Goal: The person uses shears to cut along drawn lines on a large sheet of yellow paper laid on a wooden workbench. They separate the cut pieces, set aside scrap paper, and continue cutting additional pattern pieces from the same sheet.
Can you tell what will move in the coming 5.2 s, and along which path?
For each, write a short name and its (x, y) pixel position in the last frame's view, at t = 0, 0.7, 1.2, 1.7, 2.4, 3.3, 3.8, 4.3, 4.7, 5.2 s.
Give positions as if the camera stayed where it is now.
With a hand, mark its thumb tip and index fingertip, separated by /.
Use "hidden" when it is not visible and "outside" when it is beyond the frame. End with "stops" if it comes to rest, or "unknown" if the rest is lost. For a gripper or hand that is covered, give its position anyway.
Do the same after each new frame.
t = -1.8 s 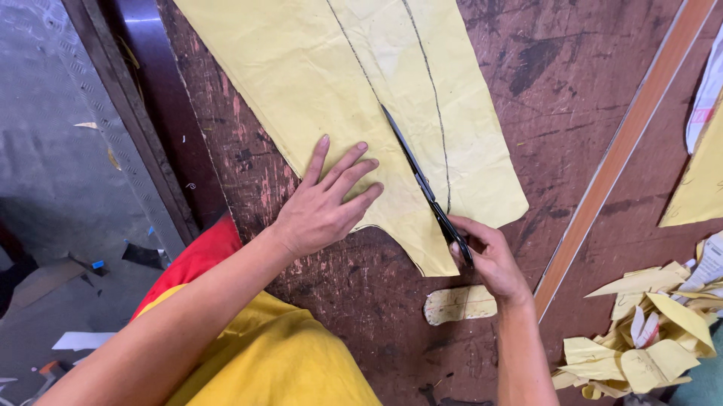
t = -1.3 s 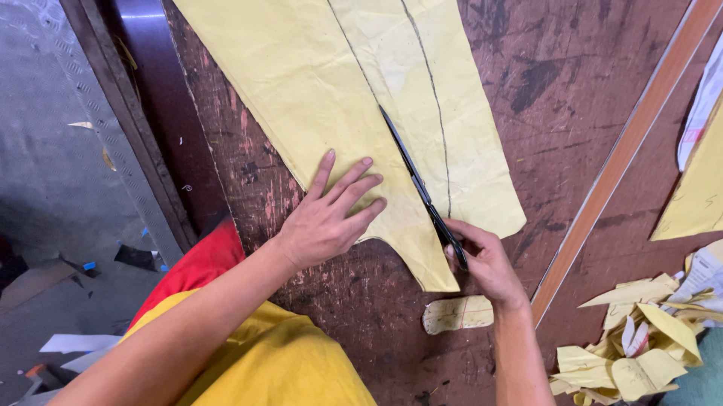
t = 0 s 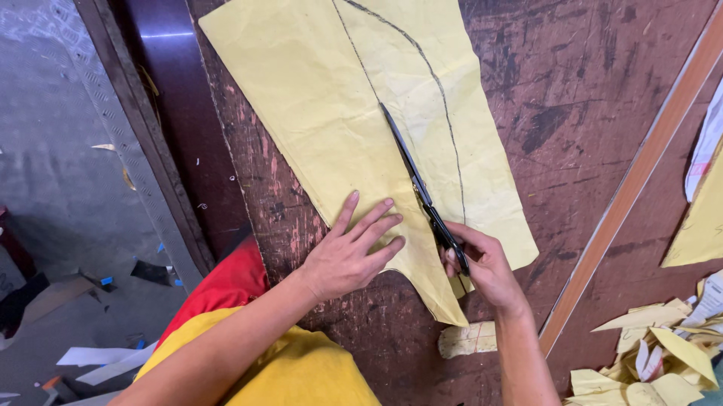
black tailor's shears: (421, 191) (406, 168) (403, 150) (402, 133) (390, 118) (461, 114) (507, 301) (475, 335) (462, 340) (462, 340)
yellow paper piece with drawn curve: (446, 135) (446, 135) (446, 135) (446, 135) (446, 135) (446, 135) (446, 135) (509, 49) outside outside
yellow paper piece with notched end: (337, 152) (337, 152) (337, 152) (337, 152) (337, 152) (337, 152) (337, 152) (337, 152) (337, 152) (348, 118)
left hand: (381, 260)/(399, 241) (378, 262)/(395, 242) (378, 261)/(395, 243) (376, 269)/(393, 252) (377, 276)/(393, 259) (380, 268)/(398, 249) (413, 115)/(457, 99) (470, 45)/outside (374, 126)/(430, 99) (349, 117)/(389, 86)
right hand: (446, 254)/(437, 226) (435, 233)/(430, 206) (432, 218)/(426, 193) (428, 211)/(422, 184) (418, 195)/(413, 170) (456, 195)/(449, 172) (426, 307)/(424, 294) (355, 304)/(372, 302) (324, 311)/(350, 317) (354, 191)/(364, 218)

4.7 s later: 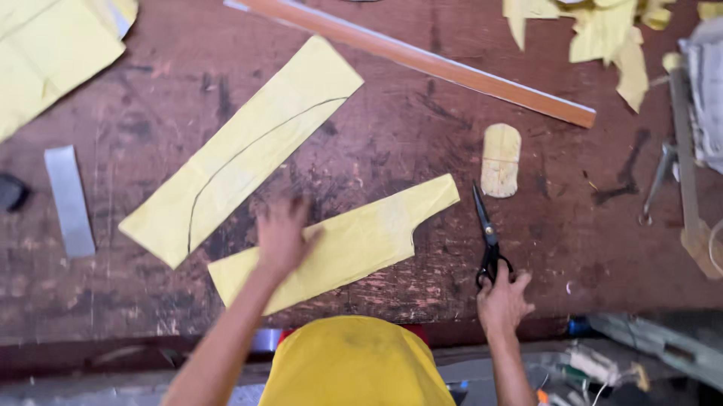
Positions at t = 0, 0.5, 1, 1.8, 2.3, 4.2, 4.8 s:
yellow paper piece with notched end: (337, 248) (318, 238) (329, 228) (391, 119) (373, 120) stops
left hand: (320, 230)/(305, 190) (312, 245)/(297, 213) (318, 216)/(310, 202) (362, 191)/(348, 172) (189, 165)/(184, 153) (185, 190)/(153, 177) (231, 185)/(210, 119)
right hand: (484, 280)/(502, 258) (373, 240)/(402, 232) (387, 203)/(395, 201) (415, 63)/(430, 40) (462, 207)/(470, 191) (522, 154)/(526, 145) (273, 161)/(274, 154)

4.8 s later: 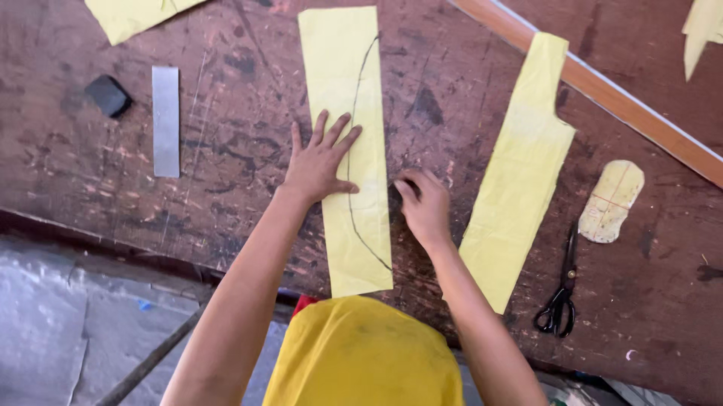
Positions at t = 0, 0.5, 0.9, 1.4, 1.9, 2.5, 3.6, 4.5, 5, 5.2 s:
small dark marking crayon: (399, 180) (362, 168) (360, 157) (378, 160) (368, 190) (387, 172) (357, 256) (363, 272) (367, 274) (389, 268)
left hand: (357, 190)/(361, 121) (355, 192)/(361, 121) (356, 192)/(362, 123) (359, 196)/(363, 126) (361, 198)/(366, 128) (357, 200)/(354, 133) (348, 281)/(354, 219) (349, 279)/(358, 213) stops
right hand: (405, 180)/(408, 173) (369, 166)/(366, 160) (369, 161)/(366, 155) (385, 159)/(383, 153) (373, 190)/(373, 185) (390, 182)/(388, 176) (362, 259)/(360, 255) (369, 272)/(368, 269) (372, 270)/(370, 267) (394, 267)/(393, 263)

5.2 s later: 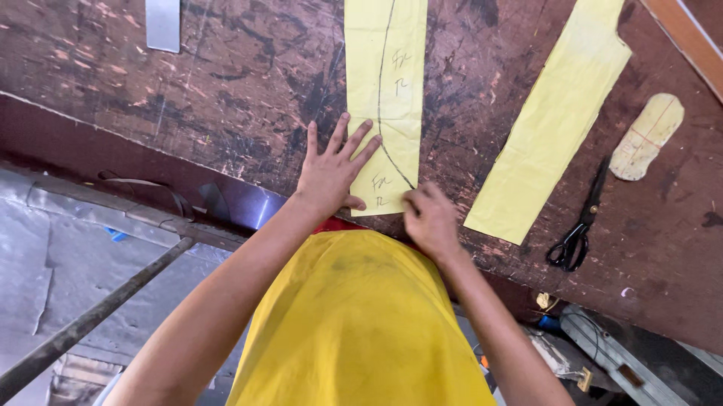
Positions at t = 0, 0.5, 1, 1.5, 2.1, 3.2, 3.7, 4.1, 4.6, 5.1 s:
black tailor's shears: (591, 210) (591, 210) (591, 210) (606, 188) (613, 195) (458, 215) (457, 213) (452, 205) (449, 203) (445, 200)
small dark marking crayon: (406, 200) (476, 181) (580, 161) (587, 152) (597, 140) stops
left hand: (359, 211)/(379, 135) (376, 190)/(371, 127) (376, 183)/(374, 119) (390, 162)/(373, 115) (391, 175)/(372, 123) (399, 187)/(378, 125) (400, 186)/(379, 125) (401, 188)/(379, 126) stops
right hand: (407, 202)/(406, 198) (477, 189)/(479, 182) (576, 157)/(582, 153) (567, 205)/(605, 196) (590, 228)/(594, 218) (489, 254)/(480, 232) (486, 252)/(477, 231) (480, 248)/(474, 227) (476, 245)/(470, 223) (471, 242)/(464, 222)

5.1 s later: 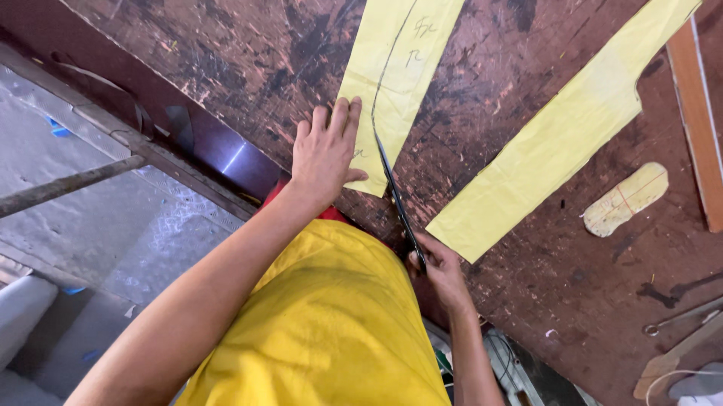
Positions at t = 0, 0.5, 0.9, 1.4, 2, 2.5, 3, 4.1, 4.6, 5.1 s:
black tailor's shears: (399, 204) (392, 200) (386, 196) (372, 177) (359, 155) (358, 147) (348, 141) (349, 107) (333, 104) (340, 86)
yellow paper piece with drawn curve: (406, 32) (406, 32) (404, 26) (404, 24) (400, 17) (395, 8) stops
left hand: (359, 181)/(354, 98) (361, 169)/(354, 95) (348, 151)/(354, 79) (344, 145)/(347, 69) (336, 97)/(359, 38) (335, 94)/(358, 31) (336, 92)/(359, 25) (333, 87)/(355, 22) (359, 9)/outside (348, 10)/outside
right hand: (410, 257)/(410, 236) (401, 252)/(401, 232) (390, 248)/(393, 226) (362, 239)/(366, 219) (343, 218)/(348, 203) (329, 206)/(327, 202) (323, 187)/(331, 178) (327, 143)/(332, 137) (313, 136)/(318, 131) (315, 110)/(321, 112)

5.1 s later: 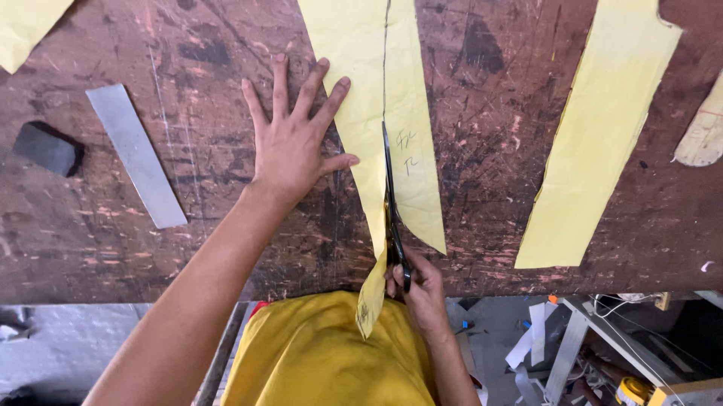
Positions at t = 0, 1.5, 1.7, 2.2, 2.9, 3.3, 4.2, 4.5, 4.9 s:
black tailor's shears: (392, 211) (376, 172) (376, 160) (374, 147) (370, 133) (365, 116) (359, 93) (356, 82) (354, 69)
left hand: (356, 168)/(344, 82) (350, 161)/(341, 78) (349, 159)/(340, 78) (348, 142)/(336, 64) (337, 73)/outside (334, 70)/outside (333, 65)/outside (332, 63)/outside (332, 61)/outside
right hand: (393, 265)/(392, 241) (374, 226)/(376, 204) (374, 217)/(373, 195) (372, 204)/(371, 183) (367, 189)/(364, 170) (360, 174)/(356, 156) (345, 151)/(341, 136) (341, 141)/(337, 126) (338, 125)/(331, 114)

